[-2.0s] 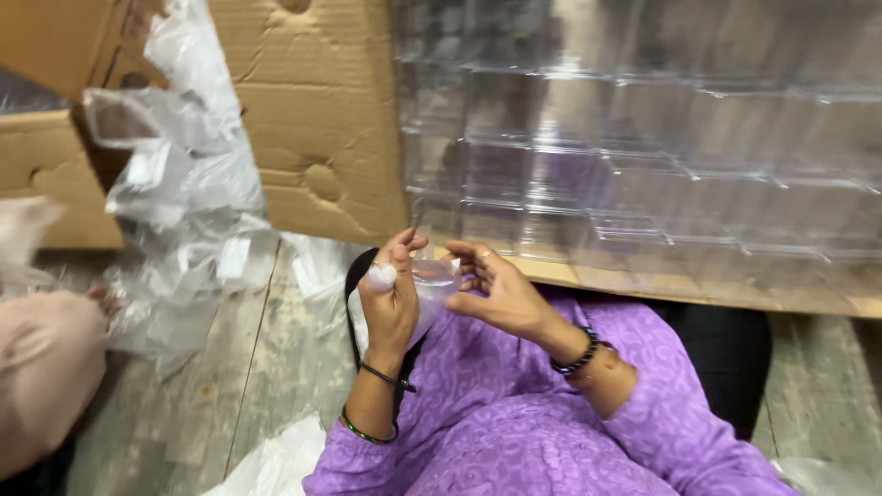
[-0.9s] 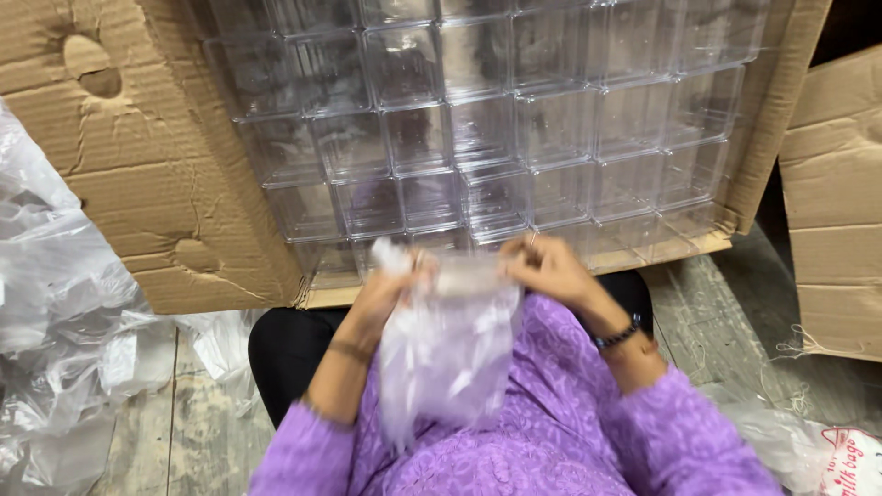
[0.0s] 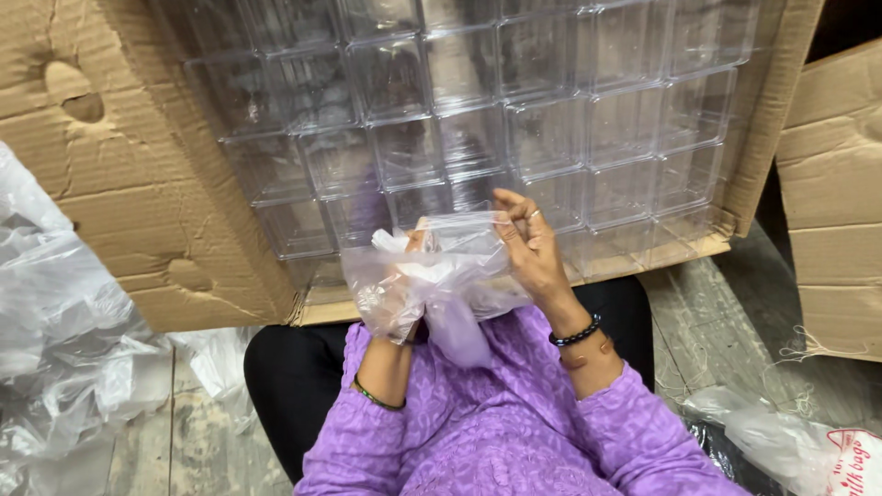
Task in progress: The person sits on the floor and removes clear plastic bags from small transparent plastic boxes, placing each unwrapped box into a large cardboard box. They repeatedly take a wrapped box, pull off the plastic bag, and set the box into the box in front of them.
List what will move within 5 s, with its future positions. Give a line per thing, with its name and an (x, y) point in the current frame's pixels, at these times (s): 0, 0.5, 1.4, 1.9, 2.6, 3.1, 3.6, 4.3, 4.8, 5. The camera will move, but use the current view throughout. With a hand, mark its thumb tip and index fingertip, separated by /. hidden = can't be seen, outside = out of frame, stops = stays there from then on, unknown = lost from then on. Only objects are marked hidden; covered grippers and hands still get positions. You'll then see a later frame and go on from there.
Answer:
bunch of clear plastic bags: (430, 287) (360, 403) (257, 444) (353, 382) (396, 363) (416, 367) (425, 373) (418, 376) (421, 383) (394, 389)
small clear plastic box: (466, 255) (384, 383) hidden hidden hidden hidden hidden hidden hidden hidden
small clear plastic box: (493, 267) (493, 267) (486, 266) (427, 278) (427, 271) stops
left hand: (413, 245)/(424, 228) (307, 389)/(339, 360) (228, 375)/(254, 365) (404, 296)/(392, 295) (381, 296)/(391, 273) (418, 312)/(407, 319) (422, 311)/(426, 330) (411, 323)/(412, 332) (394, 335)/(405, 338) (373, 326)/(387, 317)
right hand: (500, 221)/(500, 221) (405, 319)/(407, 314) (483, 291)/(484, 248) (419, 283)/(418, 246) (423, 318)/(416, 304) (444, 303)/(437, 301) (449, 301)/(445, 307) (454, 308)/(451, 321) (469, 297)/(471, 313) (467, 320)/(464, 312)

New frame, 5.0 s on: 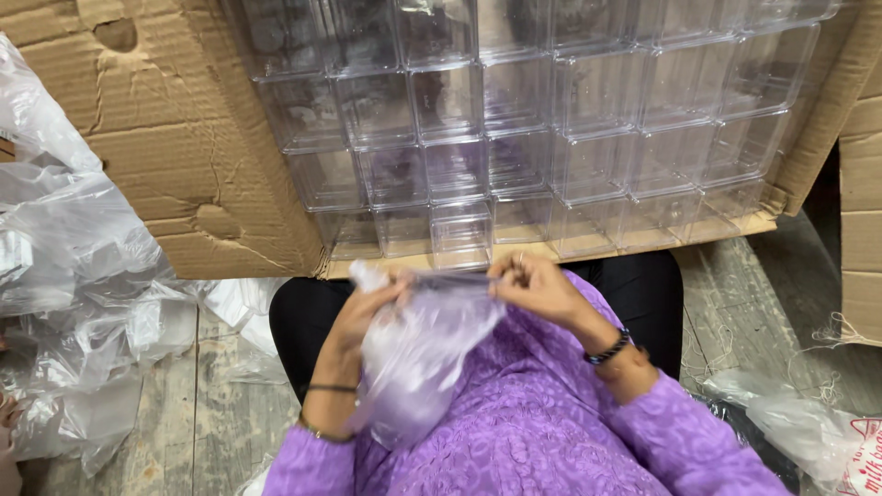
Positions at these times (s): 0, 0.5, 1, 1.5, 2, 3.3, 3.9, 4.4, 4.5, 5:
bunch of clear plastic bags: (416, 351) (443, 323) (442, 366) (271, 368) (258, 294) (412, 301) (524, 80) (362, 279) (357, 284) (360, 306)
small clear plastic box: (462, 234) (464, 277) (479, 328) (230, 307) hidden hidden hidden hidden hidden hidden
small clear plastic box: hidden hidden hidden hidden outside outside outside (485, 147) (458, 172) (468, 177)
small clear plastic box: hidden hidden hidden hidden outside outside (663, 3) (407, 167) (386, 192) (380, 205)
left hand: (397, 289)/(411, 280) (431, 267)/(441, 263) (433, 349)/(450, 335) (224, 301)/(244, 311) (284, 252)/(271, 250) (454, 255)/(424, 257) (653, 3)/(620, 7) (400, 190)/(358, 175) (391, 200)/(353, 174) (365, 218)/(342, 199)
right hand: (493, 288)/(491, 280) (495, 251)/(490, 262) (439, 296)/(438, 300) (453, 273)/(457, 278) (617, 169)/(615, 175) (632, 145)/(675, 102) outside (482, 164)/(518, 124) (472, 173)/(505, 139) (469, 199)/(509, 142)

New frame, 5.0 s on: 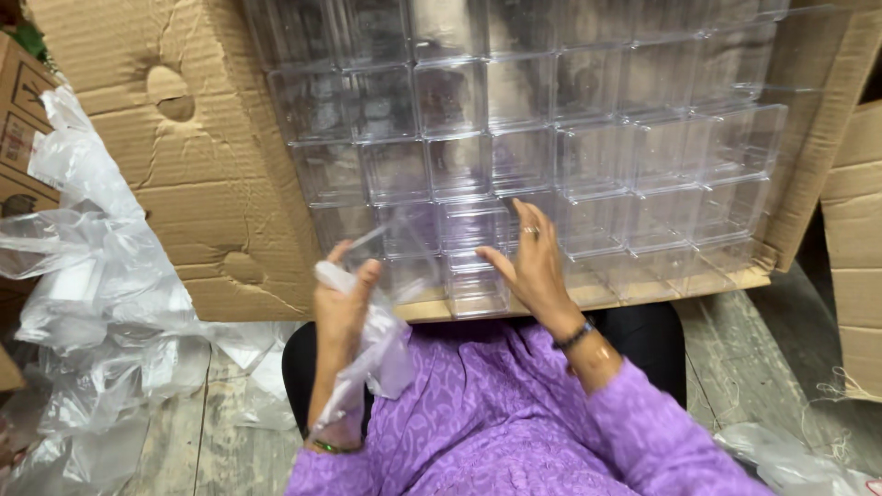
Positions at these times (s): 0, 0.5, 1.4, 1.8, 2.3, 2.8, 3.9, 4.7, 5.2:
bunch of clear plastic bags: (369, 351) (396, 359) (438, 372) (447, 378) (455, 384) (458, 390) (433, 402) (425, 256) (380, 367)
small clear plastic box: (393, 255) (468, 175) (466, 171) (466, 171) (466, 171) (466, 171) (466, 171) (459, 203) (396, 336)
left hand: (378, 267)/(356, 248) (402, 265)/(403, 252) (443, 298)/(440, 280) (448, 303)/(448, 313) (449, 301)/(454, 317) (459, 313)/(459, 321) (440, 361)/(456, 363) (413, 220)/(411, 206) (379, 346)/(395, 343)
right hand: (475, 251)/(513, 200) (477, 233)/(467, 167) (477, 293)/(471, 290) (481, 299)/(475, 299) (476, 300)/(472, 309) (484, 305)/(480, 311) (521, 296)/(519, 303) (498, 175)/(501, 188) (430, 296)/(409, 286)

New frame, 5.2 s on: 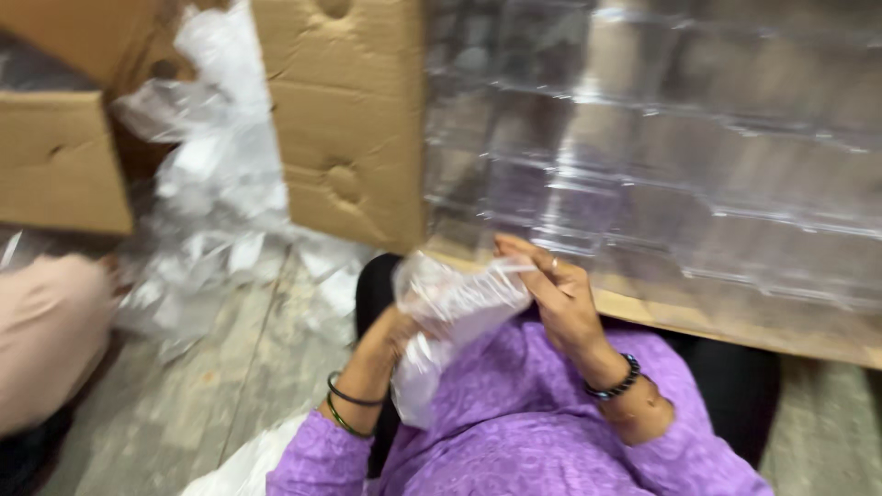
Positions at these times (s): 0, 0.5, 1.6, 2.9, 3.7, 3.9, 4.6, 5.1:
bunch of clear plastic bags: (444, 320) (399, 365) (404, 392) (355, 330) (468, 358) (491, 349) (491, 364) (512, 269)
small clear plastic box: (475, 296) (423, 337) (417, 338) (349, 276) hidden hidden hidden hidden
left hand: (444, 299)/(457, 300) (403, 317)/(403, 320) (392, 298)/(393, 322) (343, 276)/(317, 293) (482, 290)/(481, 285) (513, 276)/(494, 288) (479, 301)/(499, 305) (510, 201)/(520, 200)
right hand: (521, 268)/(502, 251) (453, 294)/(434, 289) (458, 307)/(450, 295) (473, 297)/(474, 289) (525, 294)/(520, 283) (545, 282)/(540, 279) (581, 299)/(573, 299) (603, 191)/(595, 211)

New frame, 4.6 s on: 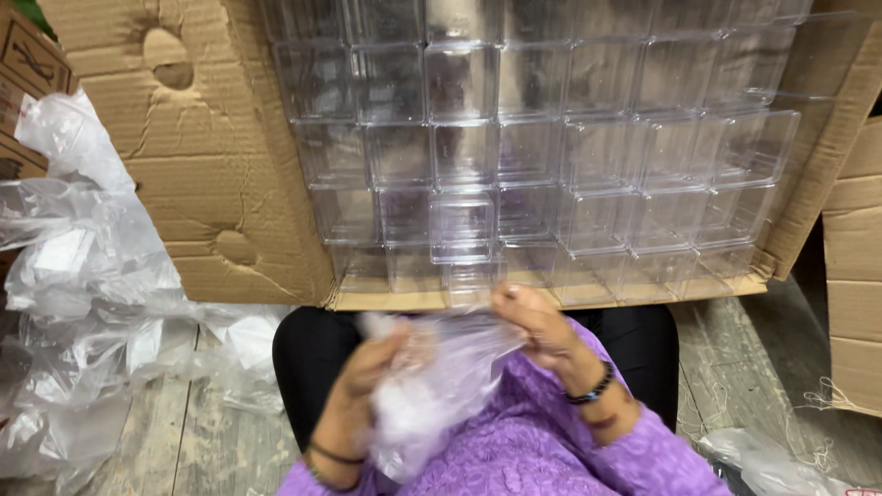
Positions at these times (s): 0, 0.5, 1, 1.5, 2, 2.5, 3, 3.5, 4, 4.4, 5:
bunch of clear plastic bags: (430, 386) (435, 287) (437, 394) (261, 470) (336, 381) (400, 389) (412, 385) (426, 387) (445, 418) (455, 327) (463, 365)
small clear plastic box: (471, 280) (471, 280) (471, 280) (471, 280) (471, 280) (471, 280) (471, 280) (471, 280) (471, 280) (481, 295) (485, 338)
small clear plastic box: (463, 227) (464, 229) (456, 362) (232, 412) hidden hidden hidden hidden hidden hidden hidden
left hand: (406, 327)/(428, 326) (417, 224)/(427, 220) (431, 358)/(447, 347) (201, 411)/(228, 401) (325, 321)/(339, 301) (421, 322)/(417, 331) (429, 313)/(420, 337) (439, 324)/(447, 331) (415, 373)/(426, 382) (443, 262)/(449, 259) (455, 314)/(466, 321)
right hand: (496, 300)/(490, 302) (496, 196)/(495, 215) (442, 276)/(430, 288) (436, 315)/(434, 318) (393, 345)/(375, 309) (437, 327)/(427, 325) (450, 320)/(449, 326) (474, 305)/(471, 318) (529, 356)/(515, 342) (514, 262)/(509, 268) (512, 296)/(500, 293)

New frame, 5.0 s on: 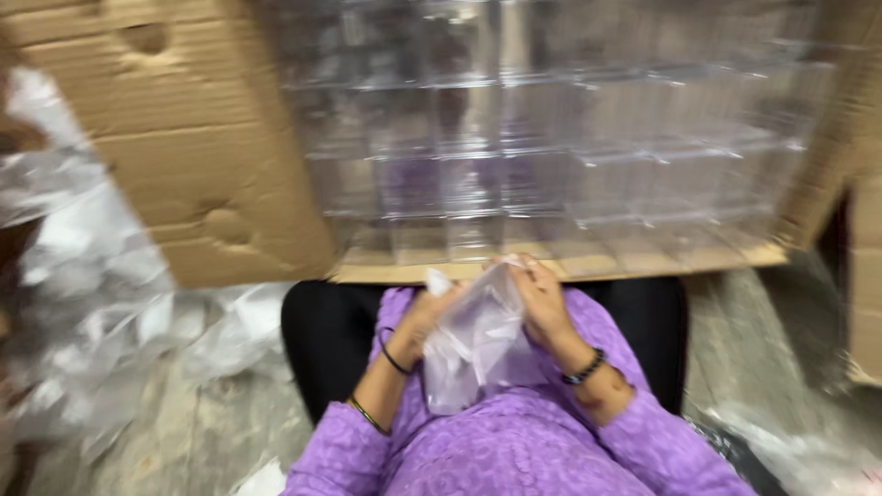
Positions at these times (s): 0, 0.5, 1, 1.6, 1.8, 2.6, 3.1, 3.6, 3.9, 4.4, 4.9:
bunch of clear plastic bags: (469, 338) (317, 404) (246, 357) (461, 234) (495, 186) (331, 341) (321, 348) (468, 258) (484, 251) (344, 281) (345, 300)
small clear plastic box: (489, 310) (253, 319) (252, 310) hidden hidden hidden hidden hidden hidden hidden hidden
row of clear plastic boxes: (689, 117) hidden hidden (669, 127) (673, 127) (469, 252) (470, 249) (481, 258) stops
row of clear plastic boxes: (675, 186) (675, 186) (675, 186) (675, 186) (675, 186) (675, 186) (675, 186) (650, 189) (651, 183) (481, 200) (468, 205)
left hand: (460, 287)/(471, 294) (249, 359)/(261, 334) (198, 287)/(210, 309) (520, 175)/(511, 162) (595, 134)/(572, 125) (395, 274)/(378, 280) (381, 267)/(367, 255) (558, 208)/(534, 202) (569, 197)/(542, 193) (404, 217)/(382, 223) (361, 252)/(348, 243)
right hand: (518, 268)/(505, 265) (423, 313)/(427, 314) (455, 295)/(461, 296) (774, 126)/(819, 114) (749, 121)/(788, 104) (527, 271)/(550, 227) (540, 264)/(567, 220) (714, 182)/(784, 158) (707, 185)/(800, 136) (541, 208)/(579, 156) (686, 132)/(744, 99)

